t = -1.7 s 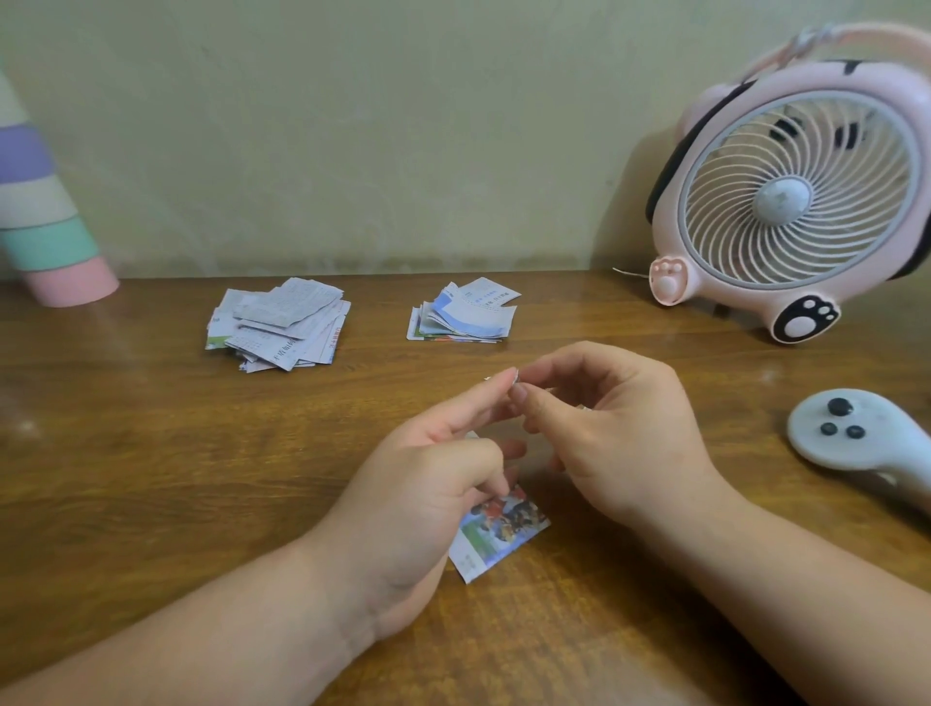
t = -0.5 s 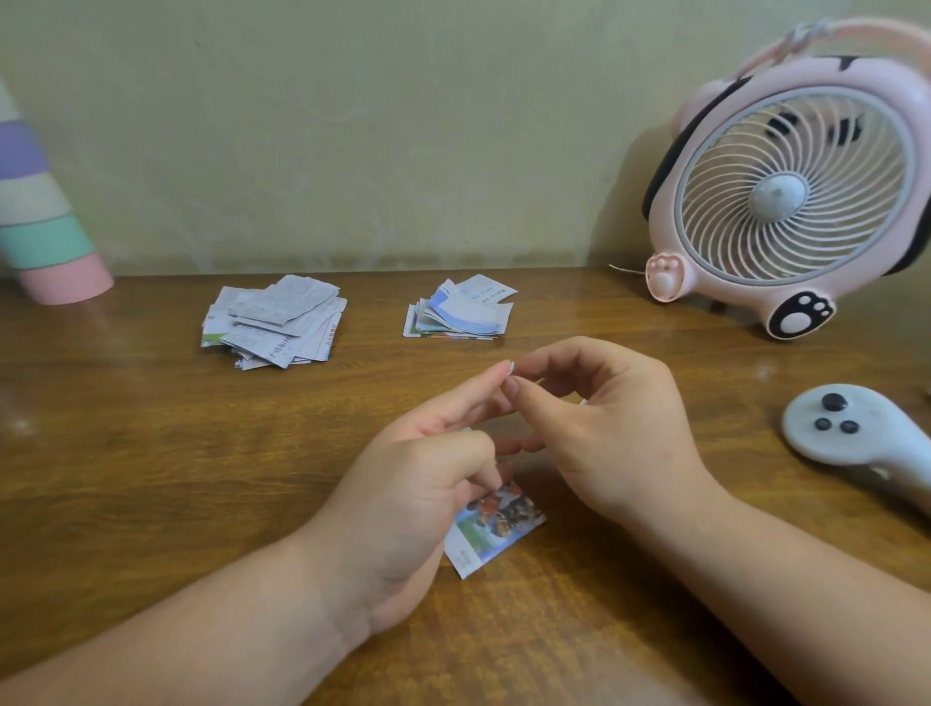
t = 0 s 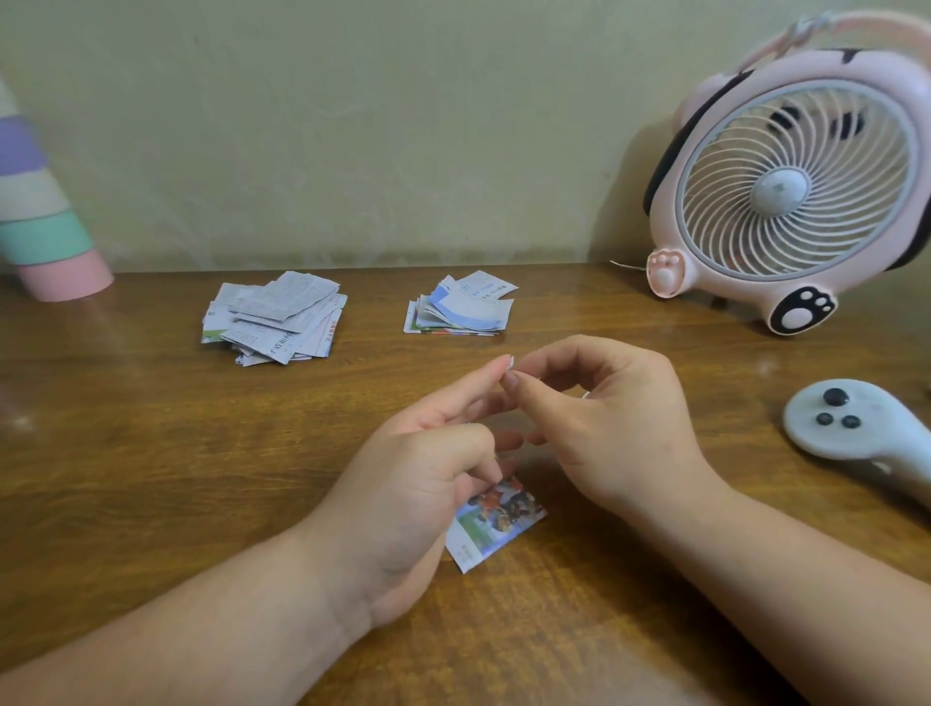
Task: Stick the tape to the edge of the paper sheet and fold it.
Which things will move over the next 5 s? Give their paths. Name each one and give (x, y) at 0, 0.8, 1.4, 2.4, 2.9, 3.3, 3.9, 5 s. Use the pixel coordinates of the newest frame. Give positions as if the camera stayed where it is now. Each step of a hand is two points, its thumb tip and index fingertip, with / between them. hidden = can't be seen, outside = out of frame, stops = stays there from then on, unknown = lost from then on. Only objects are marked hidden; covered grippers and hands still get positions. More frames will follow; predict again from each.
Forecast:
small piece of double-sided tape: (511, 362) (508, 362) (509, 363) (509, 378) (501, 384) (498, 398) (481, 395) (526, 398)
left hand: (490, 485)/(524, 371) (483, 478)/(521, 368) (483, 474)/(522, 368) (475, 460)/(523, 383) (473, 442)/(533, 389) (496, 405)/(522, 398) (482, 392)/(480, 429) (436, 352)/(537, 411)
right hand: (508, 371)/(515, 383) (505, 372)/(514, 374) (502, 374)/(519, 374) (513, 378)/(526, 386) (517, 381)/(529, 388) (511, 399)/(523, 404) (504, 409)/(531, 432) (527, 397)/(545, 441)

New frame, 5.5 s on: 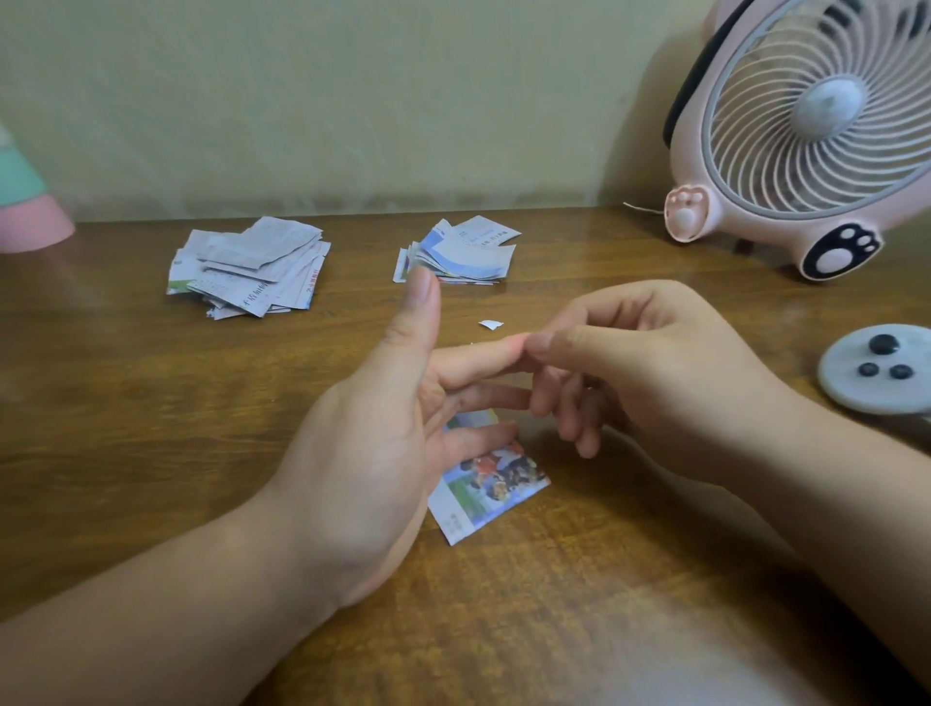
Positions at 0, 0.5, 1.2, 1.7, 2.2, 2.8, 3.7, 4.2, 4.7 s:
paper sheet with colourful sports photo: (483, 479) (483, 479) (483, 479) (483, 479) (483, 479) (483, 479) (494, 482) (476, 389) (478, 376)
small piece of double-sided tape: (527, 341) (527, 336) (517, 332) (494, 352) hidden hidden hidden hidden hidden
white scrap of tape backing: hidden hidden (527, 341) hidden hidden (496, 371) hidden hidden hidden
left hand: (415, 292)/(538, 356) (420, 295)/(527, 350) (470, 324)/(530, 344) (504, 389)/(509, 366) (454, 318)/(476, 367) (397, 273)/(448, 387) (492, 443)/(481, 304) (462, 376)/(419, 264) (459, 372)/(422, 271)
right hand: (531, 350)/(539, 385) (526, 351)/(528, 376) (525, 348)/(531, 376) (488, 359)/(520, 389) (532, 325)/(539, 336) (526, 321)/(495, 310) (475, 466)/(512, 412) (514, 396)/(563, 433) (526, 307)/(566, 368)

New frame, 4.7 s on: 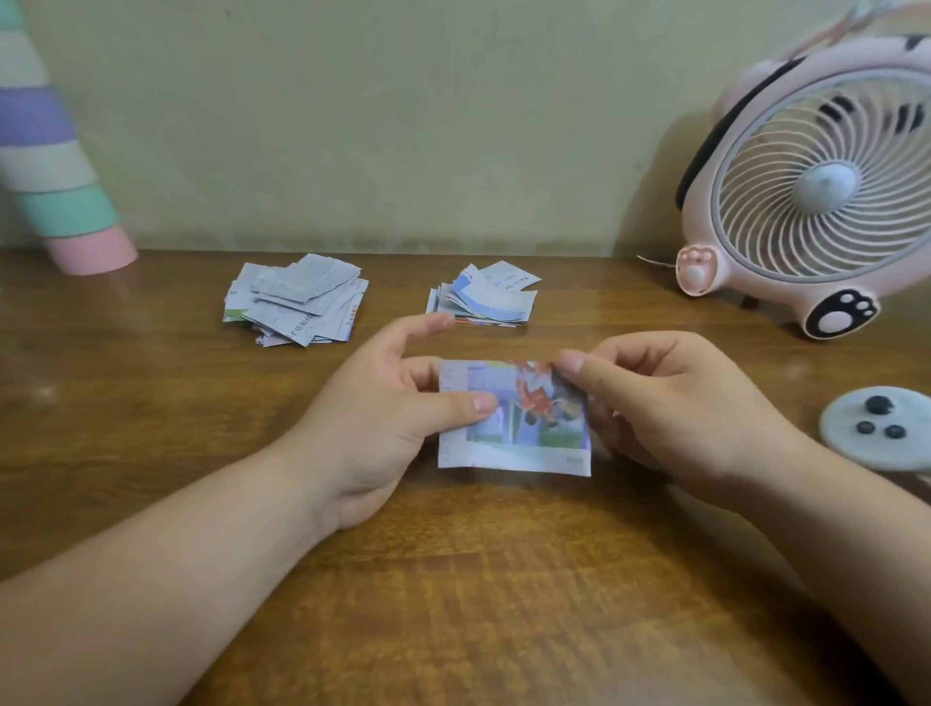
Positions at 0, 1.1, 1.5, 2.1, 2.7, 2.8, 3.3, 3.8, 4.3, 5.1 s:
paper sheet with colourful sports photo: (515, 416) (514, 391) (539, 370) (587, 372) (586, 376) (593, 376) (569, 445) (555, 421) (560, 414) (544, 349)
left hand: (492, 410)/(460, 317) (498, 396)/(462, 314) (531, 403)/(479, 312) (506, 427)/(533, 379) (521, 418)/(533, 391) (528, 409)/(535, 399) (511, 402)/(525, 408) (500, 402)/(523, 407) (500, 376)/(554, 403) (434, 277)/(576, 390)
right hand: (555, 357)/(589, 412) (546, 376)/(525, 358) (537, 363)/(512, 374) (567, 378)/(561, 379) (566, 381)/(554, 378) (564, 386)/(553, 388) (537, 405)/(539, 347) (516, 421)/(518, 404) (506, 431)/(550, 413) (565, 401)/(558, 414)

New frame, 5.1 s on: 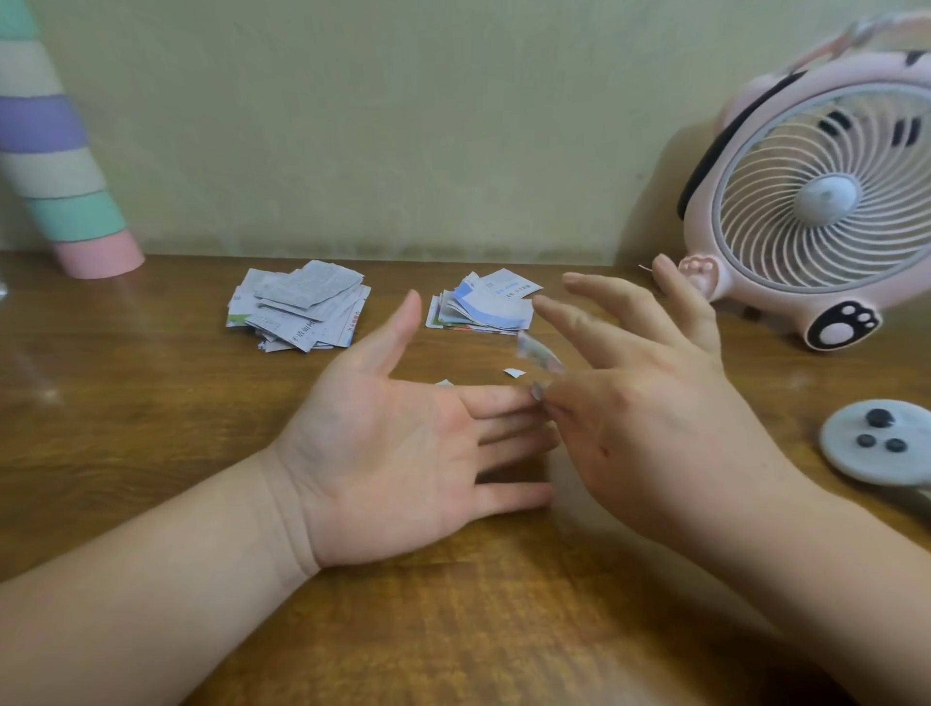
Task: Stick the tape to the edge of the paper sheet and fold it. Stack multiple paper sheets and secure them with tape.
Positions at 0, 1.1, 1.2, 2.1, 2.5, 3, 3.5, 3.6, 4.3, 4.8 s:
paper sheet with colourful sports photo: (541, 358) (603, 422) (568, 440) (504, 427) (487, 405) (463, 388) (468, 386) (469, 386) (454, 394) (464, 390)
paper sheet with text and purple-green picture: (492, 304) (492, 304) (492, 304) (492, 304) (492, 304) (468, 293) (470, 295) (492, 269) (526, 445) (536, 453)
left hand: (433, 286)/(573, 399) (528, 396)/(523, 399) (505, 367)/(523, 379) (487, 402)/(453, 333) (466, 374)/(472, 367) (468, 396)/(455, 337) (461, 386)/(452, 338) (456, 370)/(452, 340) (495, 397)/(497, 363) (494, 401)/(463, 338)
right hand: (562, 410)/(556, 423) (584, 344)/(593, 373) (561, 358)/(570, 389) (527, 412)/(535, 412) (520, 298)/(522, 306) (459, 304)/(447, 282) (487, 285)/(482, 289) (505, 266)/(493, 263) (522, 394)/(527, 404) (523, 380)/(527, 382)

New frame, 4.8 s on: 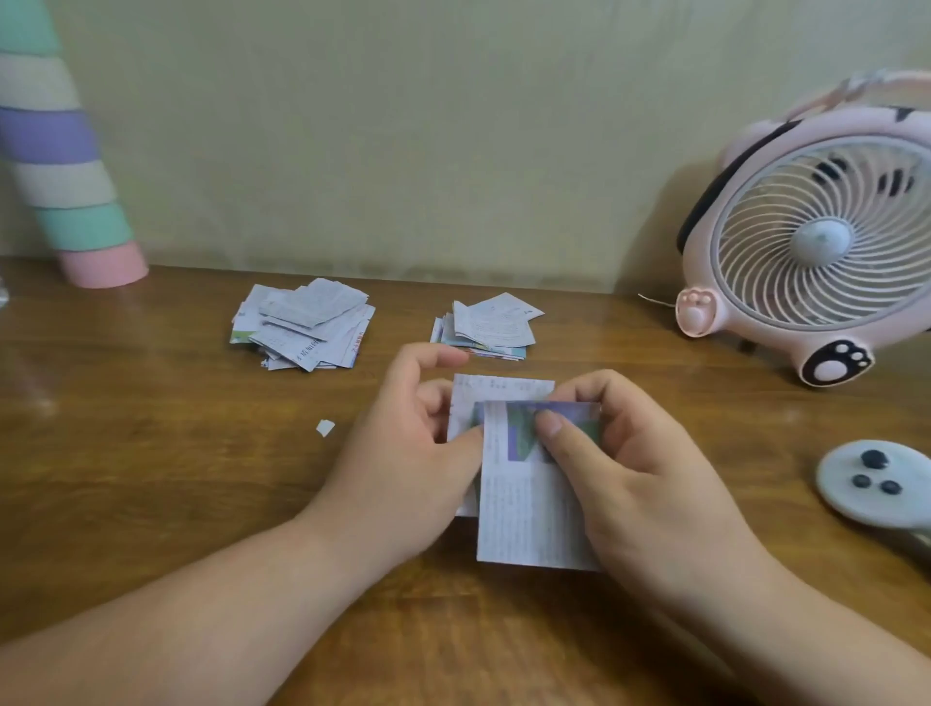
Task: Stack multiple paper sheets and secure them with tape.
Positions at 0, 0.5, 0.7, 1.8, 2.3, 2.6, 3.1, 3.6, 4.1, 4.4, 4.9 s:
paper sheet with colourful sports photo: (470, 419) (485, 440) (485, 446) (501, 471) (500, 475) (492, 478) (497, 484) (495, 492) (556, 396) (575, 389) (504, 509)
paper sheet with text and purple-green picture: (540, 485) (553, 474) (551, 478) (565, 471) (560, 471) (555, 468) (561, 478) (562, 487) (551, 475) (556, 467) (560, 475)
left hand: (499, 430)/(471, 367) (509, 450)/(505, 410) (495, 459)/(504, 415) (505, 416)/(523, 411) (502, 410)/(506, 413) (489, 413)/(507, 413) (504, 412)/(516, 403) (507, 418)/(520, 404) (494, 419)/(513, 414) (500, 427)/(519, 417) (503, 424)/(517, 414)
right hand: (531, 413)/(534, 416) (554, 406)/(523, 414) (532, 423)/(507, 432) (562, 396)/(526, 416) (553, 398)/(524, 419) (550, 397)/(520, 421) (553, 411)/(511, 437) (553, 418)/(510, 443) (547, 410)/(512, 436) (556, 409)/(522, 434) (559, 409)/(537, 441)

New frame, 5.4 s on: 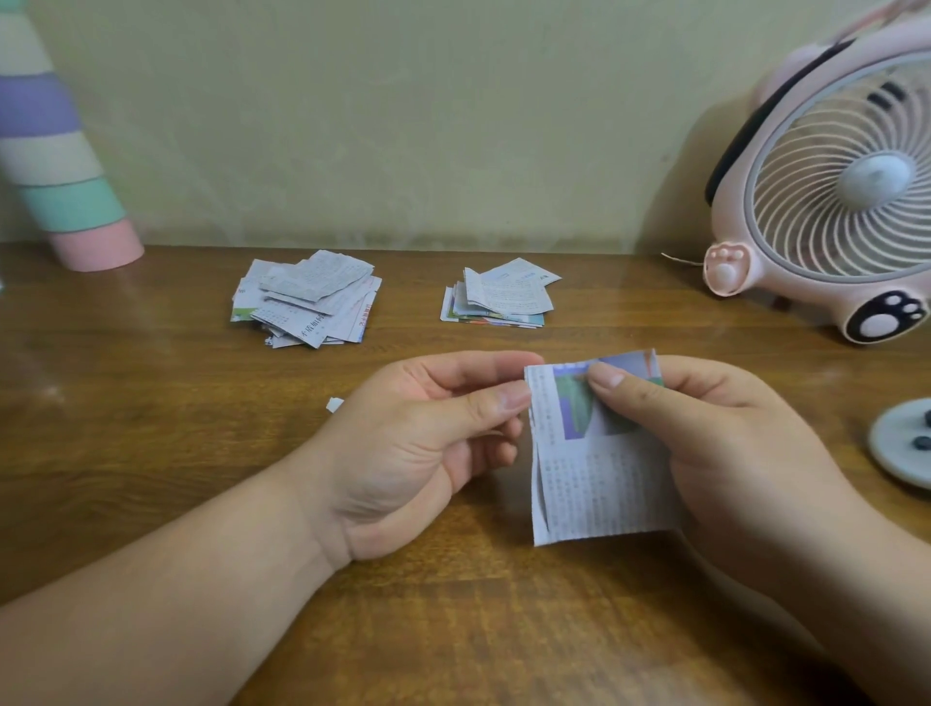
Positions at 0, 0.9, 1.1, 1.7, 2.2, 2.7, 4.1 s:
paper sheet with colourful sports photo: (538, 495) (533, 504) (519, 507) (581, 417) (580, 469) (558, 488) (636, 320)
paper sheet with text and purple-green picture: (601, 447) (601, 459) (589, 464) (525, 385) (541, 417) (542, 427) (629, 376)
left hand: (532, 405)/(557, 372) (534, 412)/(552, 384) (530, 409)/(541, 385) (501, 377)/(491, 343) (510, 412)/(492, 382) (512, 406)/(514, 396) (558, 440)/(563, 446)
right hand: (597, 372)/(553, 399) (588, 387)/(555, 417) (578, 409)/(541, 415) (626, 484)/(560, 432) (540, 492)/(512, 459) (534, 486)/(480, 460) (615, 368)/(601, 367)

